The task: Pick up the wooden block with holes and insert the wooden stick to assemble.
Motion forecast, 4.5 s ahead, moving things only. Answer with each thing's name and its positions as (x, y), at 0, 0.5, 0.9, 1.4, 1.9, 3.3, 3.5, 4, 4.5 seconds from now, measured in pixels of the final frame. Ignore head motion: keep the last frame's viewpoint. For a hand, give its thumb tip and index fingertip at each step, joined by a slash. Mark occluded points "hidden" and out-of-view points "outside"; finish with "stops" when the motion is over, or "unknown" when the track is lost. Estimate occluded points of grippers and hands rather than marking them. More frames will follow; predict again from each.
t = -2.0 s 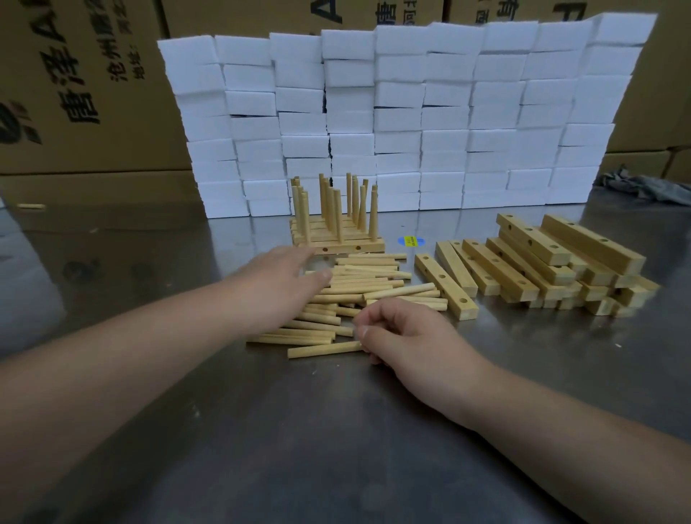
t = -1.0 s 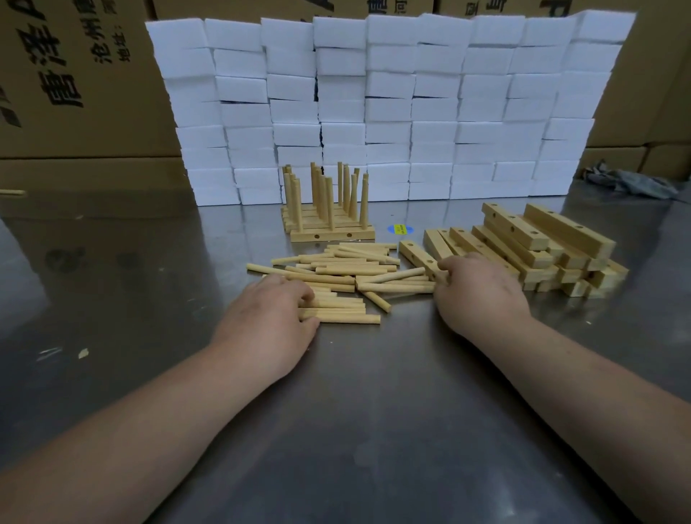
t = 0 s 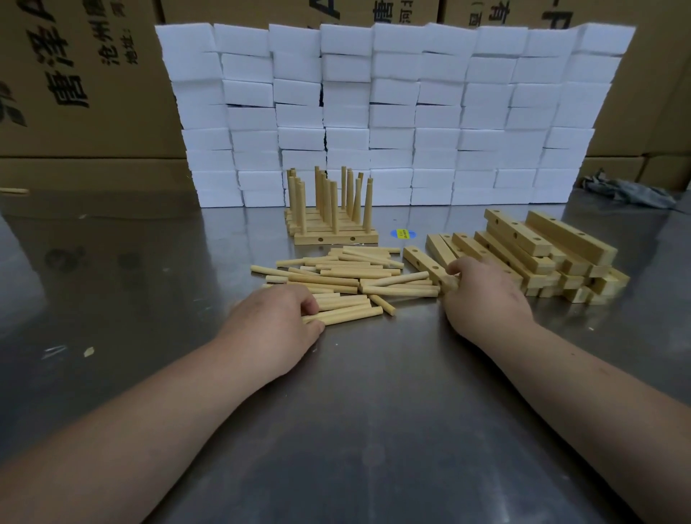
wooden block with holes: (432, 270) (427, 236) (389, 249) (355, 292) (376, 329) (408, 320) (411, 321) (412, 323) (410, 327)
wooden stick: (335, 312) (338, 311) (298, 230) (309, 227) (322, 238) (331, 273) (333, 274) (315, 243) (315, 270)
left hand: (328, 313)/(323, 306) (326, 314)/(333, 303) (295, 246)/(299, 249) (303, 248)/(311, 243) (318, 255)/(326, 257) (327, 271)/(335, 256) (328, 273)/(338, 257) (309, 252)/(319, 259) (327, 269)/(325, 267)
right hand: (454, 288)/(447, 259) (474, 237)/(462, 221) (431, 253)/(420, 264) (369, 301)/(349, 272) (349, 314)/(332, 317) (385, 281)/(368, 248) (387, 283)/(368, 248) (391, 281)/(369, 260) (384, 287)/(366, 260)

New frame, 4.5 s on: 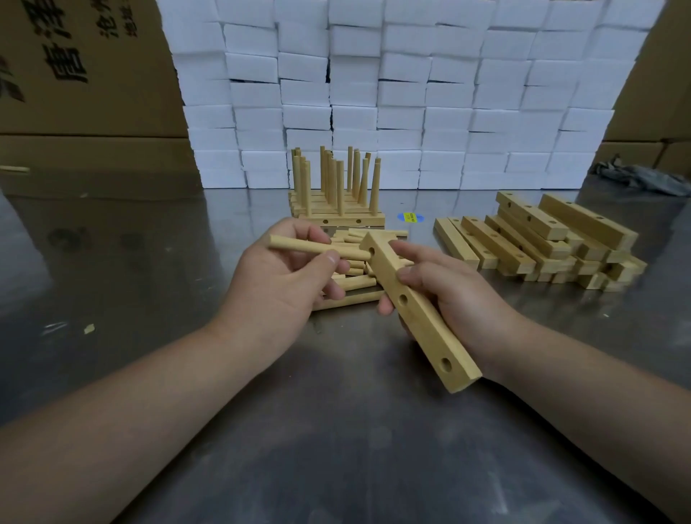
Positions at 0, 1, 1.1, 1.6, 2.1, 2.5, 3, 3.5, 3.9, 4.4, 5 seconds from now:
wooden block with holes: (419, 309) (425, 308) (423, 308) (416, 310) (417, 314) (410, 312) (442, 279) (426, 285) stops
wooden stick: (321, 248) (337, 261) (336, 260) (332, 260) (334, 265) (329, 261) (399, 206) (369, 210) (366, 213) (357, 216) (353, 220)
wooden stick: (349, 300) (349, 300) (349, 300) (349, 300) (349, 300) (349, 300) (349, 300) (377, 276) (376, 280) (371, 283) (373, 287)
left hand: (333, 248)/(332, 244) (336, 258)/(354, 252) (339, 258)/(349, 241) (340, 258)/(347, 250) (343, 256)/(350, 287) (338, 238)/(348, 269) (351, 299)/(351, 288) (364, 278)/(376, 277) (363, 283)/(380, 267) (369, 279)/(381, 266) (375, 282)/(398, 266)
right hand: (392, 267)/(374, 240) (394, 270)/(371, 224) (390, 271)/(370, 221) (385, 256)/(371, 218) (381, 262)/(366, 224) (383, 261)/(373, 222) (448, 229)/(429, 233) (425, 234)/(404, 250) (420, 236)/(394, 241) (417, 232)/(388, 225) (418, 237)/(386, 215)

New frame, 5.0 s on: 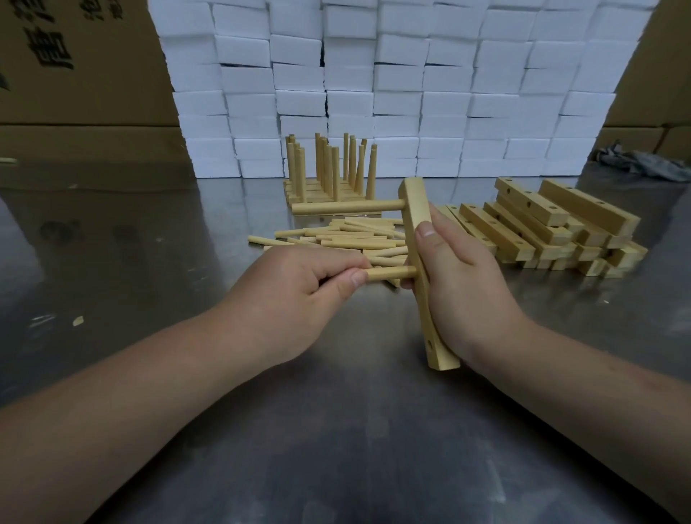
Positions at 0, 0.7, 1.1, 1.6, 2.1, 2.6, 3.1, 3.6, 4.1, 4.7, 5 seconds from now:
wooden block with holes: (426, 274) (429, 267) (447, 260) (441, 263) (443, 258) (437, 252) (428, 247) (426, 248) (428, 244) (424, 239) (423, 237)
wooden stick: (348, 206) (367, 197) (411, 189) (399, 193) (396, 187) (389, 188) (366, 187) (364, 191) (361, 185) (350, 182) (348, 178)
wooden stick: (369, 274) (365, 254) (397, 228) (389, 237) (390, 235) (381, 229) (368, 232) (367, 239) (366, 238) (361, 244) (355, 242)
wooden stick: (338, 274) (338, 274) (338, 274) (331, 278) (345, 287) (365, 285) (382, 294) (384, 301) (391, 301) (397, 313) (396, 313)
left hand: (370, 270)/(394, 253) (311, 210)/(338, 228) (327, 279)/(328, 289) (333, 279)/(327, 283) (336, 282)/(343, 280) (355, 284)/(381, 278) (377, 292)/(399, 255) (387, 302)/(405, 278) (395, 292)/(406, 293) (394, 299)/(417, 320) (394, 295)/(411, 320)
right hand: (415, 222)/(383, 200) (433, 212)/(418, 195) (457, 219)/(438, 214) (449, 217)/(429, 214) (451, 211)/(441, 200) (435, 231)/(427, 213) (426, 227)/(401, 219) (428, 229)/(397, 214) (428, 223)/(405, 197) (424, 218)/(409, 187) (426, 216)/(408, 177)

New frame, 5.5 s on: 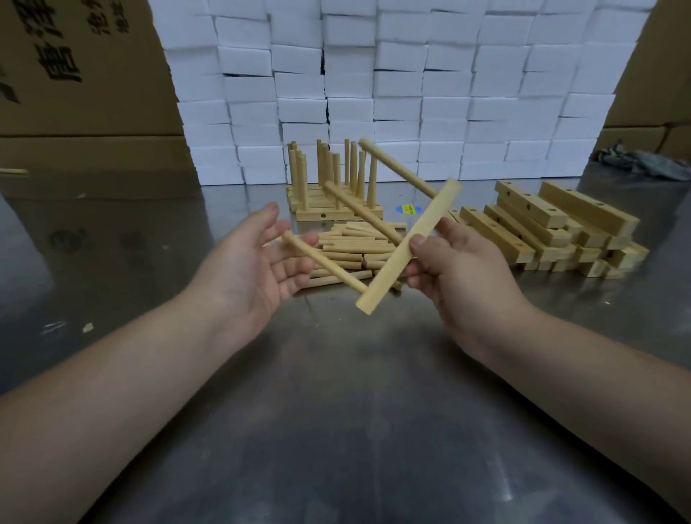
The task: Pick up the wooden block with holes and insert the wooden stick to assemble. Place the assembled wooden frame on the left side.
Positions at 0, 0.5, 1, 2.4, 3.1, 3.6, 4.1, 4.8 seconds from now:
wooden block with holes: (408, 246) (393, 239) (381, 242) (350, 211) (343, 213) stops
wooden block with holes: (457, 233) (457, 233) (457, 233) (457, 233) (457, 233) (447, 216) (435, 195) (359, 290)
wooden stick: (398, 169) (429, 159) (428, 167) (381, 180) stops
wooden stick: (363, 212) (367, 185) (361, 190) (347, 182) stops
wooden stick: (326, 263) (306, 211) (292, 212) (309, 181) stops
left hand: (280, 203)/(305, 220) (348, 264)/(348, 255) (332, 265)/(328, 245) (318, 218)/(303, 218) (351, 190)/(334, 204) (475, 251)/(458, 244) (413, 120)/(428, 118) (297, 206)/(320, 207)
right hand: (406, 238)/(413, 214) (385, 245)/(379, 232) (384, 249)/(381, 269) (361, 282)/(358, 295) (361, 283)/(356, 295) (365, 284)/(372, 310) (361, 281)/(356, 291) (391, 248)/(367, 271)

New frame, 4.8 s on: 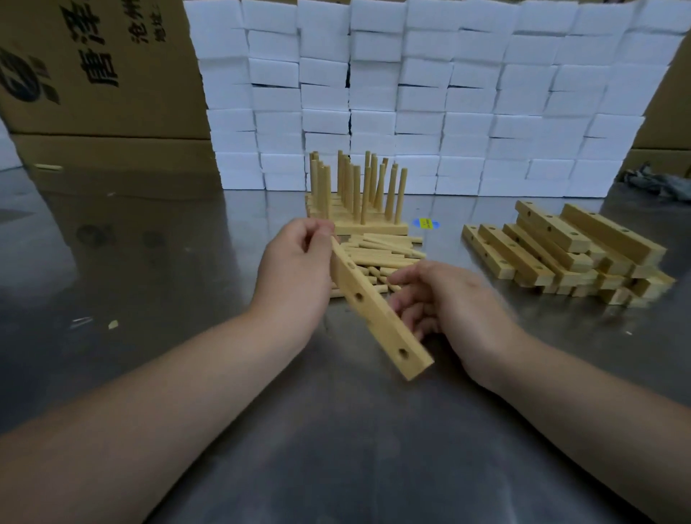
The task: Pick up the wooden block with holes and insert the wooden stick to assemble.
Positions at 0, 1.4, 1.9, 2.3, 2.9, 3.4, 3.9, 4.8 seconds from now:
wooden block with holes: (376, 307) (445, 282) (439, 303) (437, 304) (437, 307) (437, 310) (436, 317) (448, 290)
wooden stick: hidden (376, 243) (365, 249) (365, 252) (361, 254) (361, 257) (356, 261) (392, 215)
left hand: (318, 218)/(340, 221) (359, 262)/(379, 223) (353, 242)/(369, 229) (356, 248)/(370, 233) (359, 249)/(368, 232) (358, 250)/(369, 251) (355, 246)/(349, 272) (343, 275)/(343, 282)
right hand: (408, 264)/(383, 286) (439, 247)/(417, 267) (424, 263)/(399, 231) (421, 265)/(395, 233) (418, 265)/(393, 233) (417, 265)/(394, 238) (413, 276)/(384, 256) (441, 254)/(427, 244)

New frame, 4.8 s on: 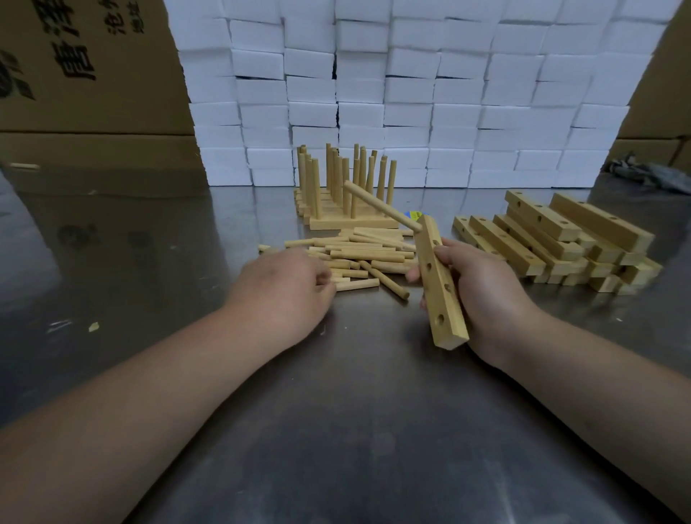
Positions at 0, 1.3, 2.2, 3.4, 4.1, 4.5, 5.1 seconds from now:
wooden block with holes: (441, 281) (441, 279) (434, 286) (429, 289) (425, 297) (420, 293) (427, 296)
wooden stick: (382, 206) (377, 207) (364, 213) (356, 226) (347, 250) (355, 247) (332, 247)
wooden stick: (343, 285) (386, 272) (380, 275) (376, 283) (362, 309) (355, 296) (363, 295)
left hand: (334, 269)/(334, 277) (373, 267)/(394, 248) (380, 278)/(387, 271) (382, 254)/(382, 286) (329, 244)/(344, 240) (347, 247)/(350, 275) (334, 239)/(336, 236)
right hand: (432, 245)/(418, 236) (441, 232)/(415, 252) (424, 237)/(395, 236) (417, 241)/(397, 234) (400, 249)/(387, 229) (399, 246)/(377, 243) (406, 247)/(386, 228)

